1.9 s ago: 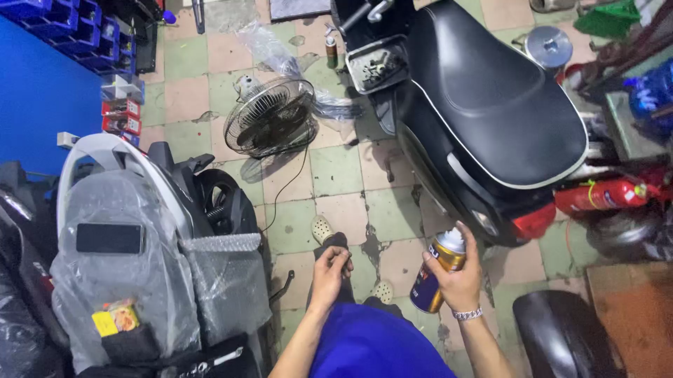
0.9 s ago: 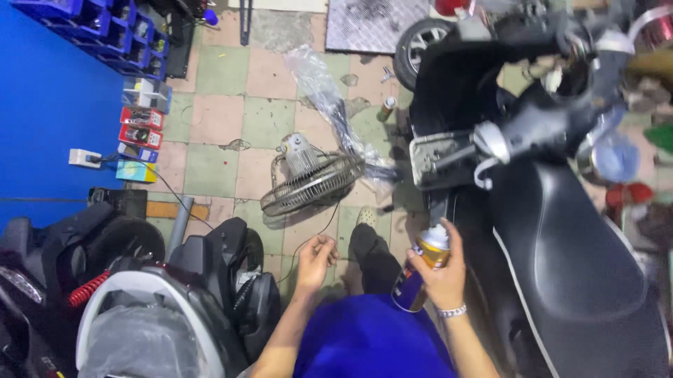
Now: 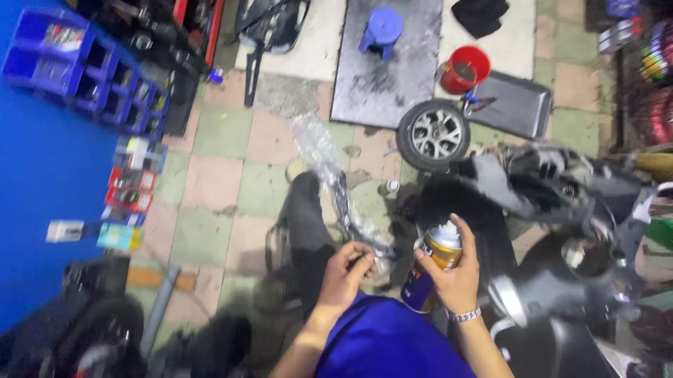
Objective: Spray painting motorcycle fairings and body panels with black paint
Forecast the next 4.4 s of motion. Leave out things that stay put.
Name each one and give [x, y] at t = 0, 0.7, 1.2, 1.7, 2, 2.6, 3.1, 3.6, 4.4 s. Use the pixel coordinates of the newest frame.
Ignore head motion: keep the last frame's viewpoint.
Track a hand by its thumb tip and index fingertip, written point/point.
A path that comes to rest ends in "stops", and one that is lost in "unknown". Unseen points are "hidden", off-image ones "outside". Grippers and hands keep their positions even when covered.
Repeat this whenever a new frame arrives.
purple and gold spray paint can: [431, 268] [334, 25] outside outside outside outside [242, 88] [262, 148] [365, 244]
left hand: [371, 255]/[373, 258] [227, 23]/[232, 35] outside outside outside outside [341, 65]/[339, 69] [333, 110]/[332, 114] [447, 219]/[442, 222]
right hand: [420, 253]/[453, 218] [317, 23]/outside outside outside outside outside/[309, 20] [260, 97]/[238, 135] [280, 154]/[260, 194] [382, 253]/[350, 296]

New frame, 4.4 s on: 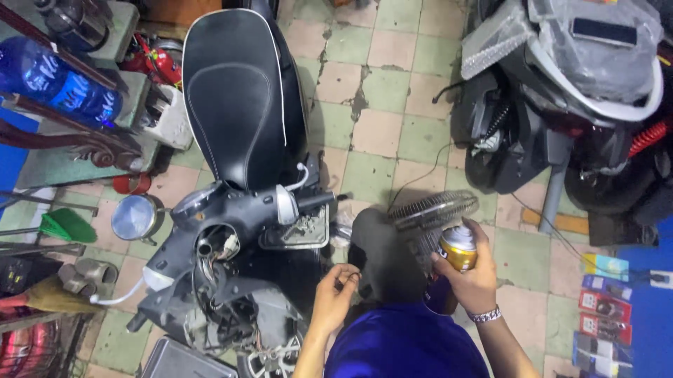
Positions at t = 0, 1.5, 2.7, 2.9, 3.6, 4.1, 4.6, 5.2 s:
purple and gold spray paint can: [451, 265] outside outside outside outside outside stops
left hand: [356, 277]/[359, 274] outside outside outside outside outside outside outside
right hand: [435, 255]/[464, 221] outside outside outside outside outside stops

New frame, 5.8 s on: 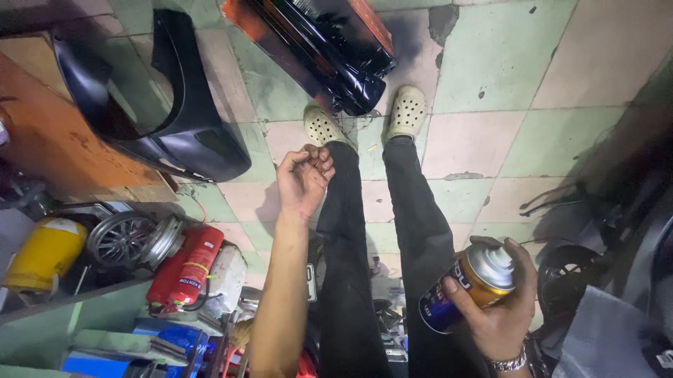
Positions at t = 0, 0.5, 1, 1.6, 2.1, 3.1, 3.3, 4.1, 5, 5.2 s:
purple and gold spray paint can: [467, 287] [461, 288] [449, 288] [415, 283] [374, 277] [425, 262] [444, 256] [464, 248] [449, 261] [437, 267]
narrow glossy black trim panel: [320, 58] [320, 58] [320, 58] [320, 58] [320, 58] [320, 58] [320, 58] [304, 30] [305, 35] [296, 35]
left hand: [306, 154]/[311, 157] [306, 154]/[318, 150] [295, 154]/[309, 152] [281, 156]/[294, 155] [268, 162]/[279, 161] [342, 120]/[331, 121] [346, 119]/[335, 120] [354, 107]/[345, 108] [323, 89]/[311, 94] [294, 71]/[288, 82]
right hand: [452, 283]/[510, 246] [447, 283]/[504, 247] [434, 284]/[490, 245] [404, 281]/[453, 241] [358, 279]/[418, 233] [407, 260]/[466, 223] [426, 254]/[484, 219] [444, 246]/[504, 211] [428, 259]/[494, 218] [416, 265]/[483, 222]

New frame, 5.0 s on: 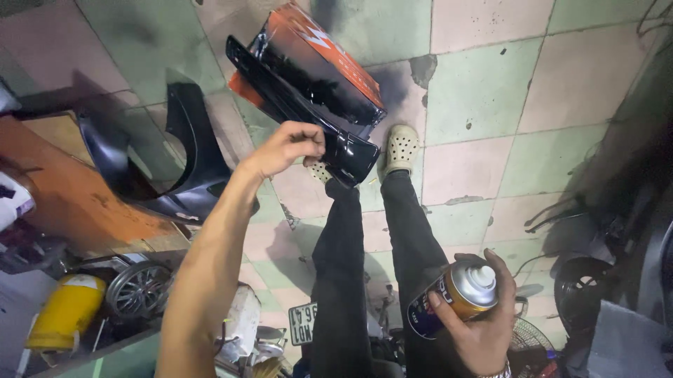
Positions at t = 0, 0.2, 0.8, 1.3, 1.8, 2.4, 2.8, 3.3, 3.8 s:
purple and gold spray paint can: [453, 298] [443, 305] [436, 335] [465, 364] outside [520, 377] outside outside [208, 364]
narrow glossy black trim panel: [305, 113] [300, 119] [296, 170] [257, 290] [186, 315] outside outside outside [67, 337]
left hand: [324, 152]/[314, 157] [299, 146]/[294, 154] [186, 201]/[213, 204] outside outside outside outside outside outside/[73, 374]
right hand: [434, 298]/[489, 254] [423, 305]/[479, 260] [411, 335]/[474, 284] [443, 361]/[507, 307] outside/[550, 321] [492, 376]/[553, 314] outside/[480, 332] outside/[288, 375] [206, 370]/[197, 329]

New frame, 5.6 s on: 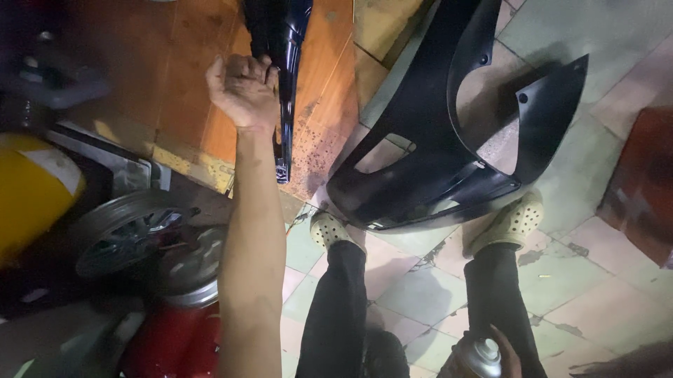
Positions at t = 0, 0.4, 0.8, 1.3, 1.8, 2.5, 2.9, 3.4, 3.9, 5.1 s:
purple and gold spray paint can: [476, 357] [480, 364] outside outside outside outside outside outside outside outside
narrow glossy black trim panel: [285, 79] [288, 78] [295, 66] stops
large black U-shaped front fairing: [447, 168] [447, 168] [447, 168] [447, 168] [455, 178] outside outside outside outside outside
left hand: [217, 59]/[240, 78] [229, 55]/[248, 61] [428, 204]/[429, 202] [438, 213]/[436, 205] [437, 191]/[426, 189] outside outside outside outside outside
right hand: [475, 352]/[488, 330] [455, 375]/[497, 332] outside/[512, 347] outside outside outside outside outside outside outside

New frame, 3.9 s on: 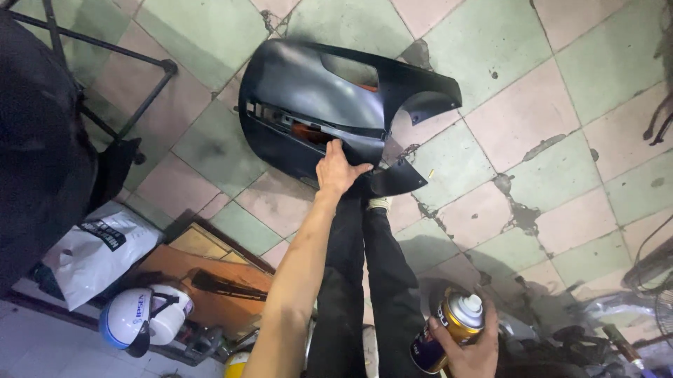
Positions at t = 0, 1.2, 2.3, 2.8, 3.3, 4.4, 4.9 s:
purple and gold spray paint can: [448, 331] [435, 328] [438, 329] [438, 328] [433, 327] [464, 321] [567, 275]
large black U-shaped front fairing: [331, 121] [330, 120] [324, 121] [318, 125] [322, 123] [317, 143] [317, 139]
left hand: [370, 166]/[340, 147] [369, 151]/[347, 143] [333, 146]/[322, 149] [313, 140]/[309, 148] [318, 136]/[317, 140] [305, 163]/[314, 165] [309, 155]/[318, 156]
right hand: [433, 321]/[476, 292] [420, 316]/[461, 288] [422, 319]/[465, 290] [424, 319]/[466, 290] [418, 318]/[460, 286] [446, 315]/[494, 268] [542, 273]/[587, 212]

